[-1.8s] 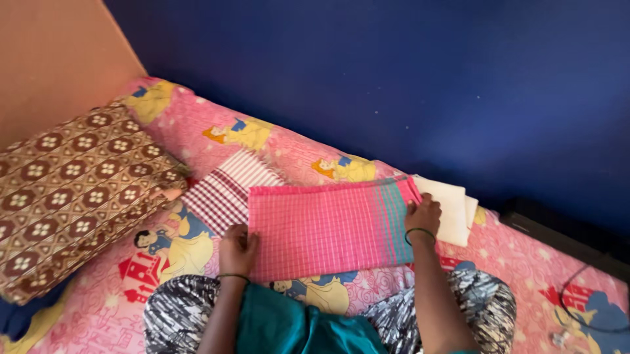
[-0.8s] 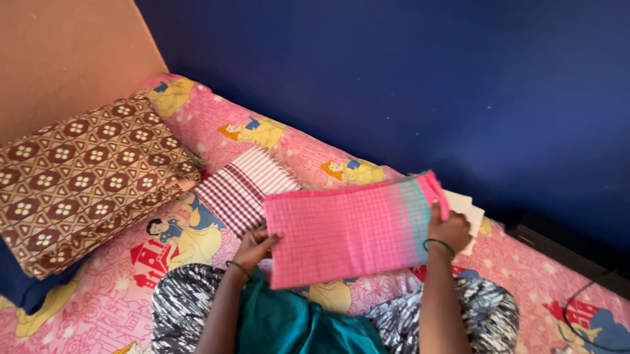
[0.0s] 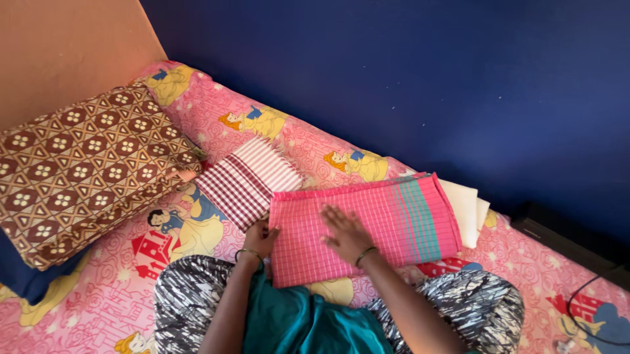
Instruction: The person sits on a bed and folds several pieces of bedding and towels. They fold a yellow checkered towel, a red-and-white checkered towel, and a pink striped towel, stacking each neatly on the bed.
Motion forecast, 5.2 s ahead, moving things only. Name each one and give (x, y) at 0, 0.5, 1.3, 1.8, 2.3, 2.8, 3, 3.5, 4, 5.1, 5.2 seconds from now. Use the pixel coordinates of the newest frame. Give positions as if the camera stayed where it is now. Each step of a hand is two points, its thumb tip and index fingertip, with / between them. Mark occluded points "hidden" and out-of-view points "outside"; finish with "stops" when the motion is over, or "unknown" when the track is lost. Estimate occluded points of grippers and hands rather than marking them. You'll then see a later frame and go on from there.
pink striped towel with teal band: (362, 231) (362, 233) (371, 230) (361, 233) (427, 166) (364, 186) (340, 219) (338, 221) (353, 220) (351, 212) (351, 212)
left hand: (278, 228)/(270, 232) (280, 228)/(275, 229) (307, 244)/(308, 236) (290, 227)/(282, 226) (303, 115)/(310, 114) (246, 247)/(249, 228) (263, 280)/(250, 256) (264, 294)/(272, 275) (254, 290)/(272, 283) (267, 209)/(273, 210) (269, 209)/(276, 209)
right hand: (324, 237)/(325, 209) (351, 219)/(368, 196) (317, 229)/(319, 237) (403, 266)/(396, 255) (585, 144)/(580, 153) (506, 238)/(511, 240) (450, 269)/(445, 277) (443, 265)/(440, 269) (511, 269)/(498, 268) (434, 193)/(429, 200) (434, 194)/(430, 203)

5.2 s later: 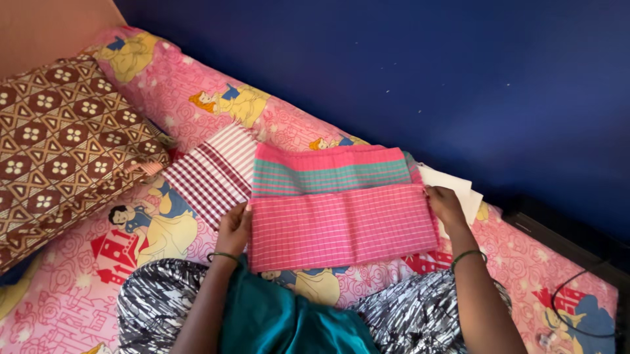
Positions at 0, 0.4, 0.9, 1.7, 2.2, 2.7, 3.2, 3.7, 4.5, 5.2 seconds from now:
pink striped towel with teal band: (341, 207) (343, 207) (347, 186) (347, 182) (346, 188) (344, 187) (344, 193) (339, 194) stops
left hand: (249, 206)/(258, 205) (273, 220)/(267, 216) (265, 158)/(261, 166) (320, 172)/(317, 143) (337, 176)/(333, 151) (289, 222)/(287, 195) (259, 221)/(251, 212) (260, 229)/(250, 229) (250, 234)/(241, 225) (258, 228)/(245, 221)
right hand: (428, 187)/(423, 196) (413, 194)/(416, 191) (415, 152)/(420, 148) (392, 149)/(403, 133) (355, 173)/(359, 151) (399, 163)/(419, 147) (330, 217)/(328, 190) (387, 195)/(393, 185) (403, 202)/(427, 199) (413, 200)/(414, 203)

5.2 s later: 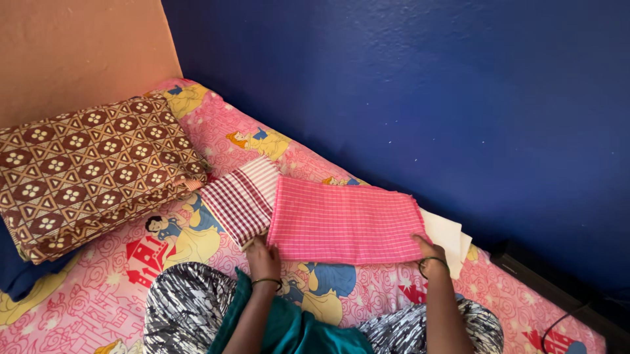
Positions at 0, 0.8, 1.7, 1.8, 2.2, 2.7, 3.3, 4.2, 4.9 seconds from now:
pink striped towel with teal band: (346, 222) (376, 250) (355, 249) (357, 247) (364, 246) (362, 245) (364, 252) (346, 252) (346, 249)
left hand: (275, 243)/(264, 235) (264, 220)/(275, 217) (295, 246)/(289, 236) (292, 243)/(290, 235) (287, 245)/(292, 240) (297, 251)/(293, 249) (283, 249)/(288, 255) (279, 238)/(274, 230) (278, 236)/(272, 226)
right hand: (413, 234)/(414, 238) (485, 223)/(486, 217) (395, 228)/(404, 220) (396, 225)/(402, 218) (300, 289)/(312, 243) (330, 254)/(326, 242) (301, 281)/(304, 244) (395, 237)/(409, 218) (405, 231)/(424, 232)

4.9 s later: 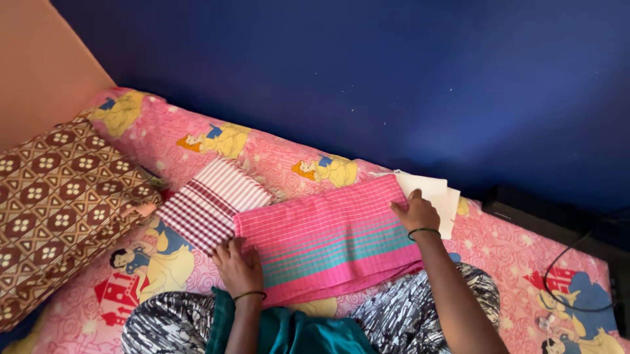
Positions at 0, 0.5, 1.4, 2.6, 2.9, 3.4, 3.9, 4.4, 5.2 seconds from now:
red-and-white checkered towel stack: (213, 205) (213, 205) (213, 205) (213, 205) (213, 205) (213, 205) (213, 205) (213, 205) (219, 188)
left hand: (252, 248)/(242, 239) (244, 251)/(239, 248) (251, 248)/(241, 238) (249, 219)/(242, 214) (250, 217)/(244, 218) (245, 220)/(235, 215) (334, 234)/(325, 209) (243, 240)/(227, 227) (200, 202)/(197, 196)
right hand: (392, 207)/(412, 203) (401, 211)/(417, 207) (404, 204)/(414, 209) (395, 199)/(405, 174) (390, 192)/(396, 175) (389, 198)/(401, 174) (341, 214)/(341, 191) (361, 194)/(377, 171) (366, 192)/(382, 170)

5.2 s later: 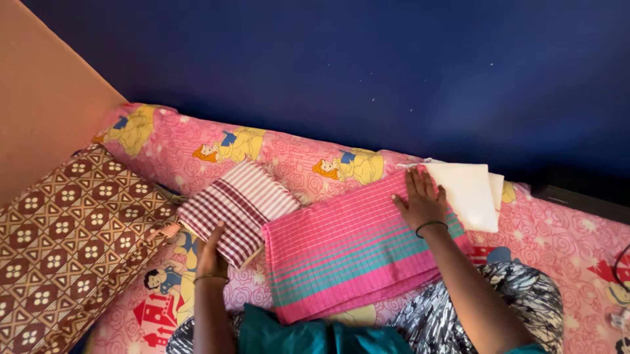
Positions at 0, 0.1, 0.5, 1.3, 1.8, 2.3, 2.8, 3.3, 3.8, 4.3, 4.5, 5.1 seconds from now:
pink striped towel with teal band: (360, 248) (360, 248) (360, 248) (359, 254) (341, 255) (333, 258) (337, 262) (331, 254) (330, 255) (333, 260) stops
red-and-white checkered towel stack: (237, 211) (237, 210) (185, 147) (226, 186) stops
left hand: (220, 229)/(216, 221) (219, 226)/(217, 218) (181, 185)/(188, 176) (268, 255)/(267, 255) (258, 249)/(252, 255) (246, 258)/(242, 260) (299, 258)/(289, 235) (311, 240)/(300, 218) (271, 244)/(249, 227) (305, 259)/(291, 232) (339, 262)/(325, 234) (254, 268)/(222, 271)
right hand: (393, 196)/(408, 170) (393, 195)/(408, 169) (391, 197)/(406, 171) (391, 203)/(405, 177) (369, 235)/(370, 208) (350, 240)/(354, 212) (365, 228)/(375, 203) (330, 232)/(331, 206) (375, 203)/(391, 180) (363, 224)/(372, 201) (328, 255)/(324, 227) (381, 223)/(399, 202)

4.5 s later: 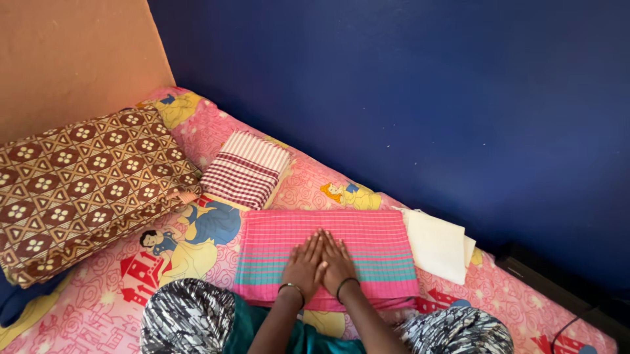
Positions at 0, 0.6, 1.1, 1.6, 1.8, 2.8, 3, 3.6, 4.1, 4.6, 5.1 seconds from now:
red-and-white checkered towel stack: (246, 171) (246, 171) (246, 171) (246, 171) (246, 171) (246, 171) (246, 171) (246, 171) (246, 171) (249, 172) (251, 156)
left hand: (328, 264)/(322, 237) (251, 249)/(222, 243) (305, 244)/(292, 222) (279, 233)/(254, 214) (256, 219)/(239, 217) (267, 218)/(266, 226) (263, 216)/(252, 218) (261, 207)/(257, 210) (246, 199)/(248, 195) (251, 197)/(229, 196) (250, 184)/(221, 184)
right hand: (318, 257)/(321, 232) (369, 244)/(389, 231) stops

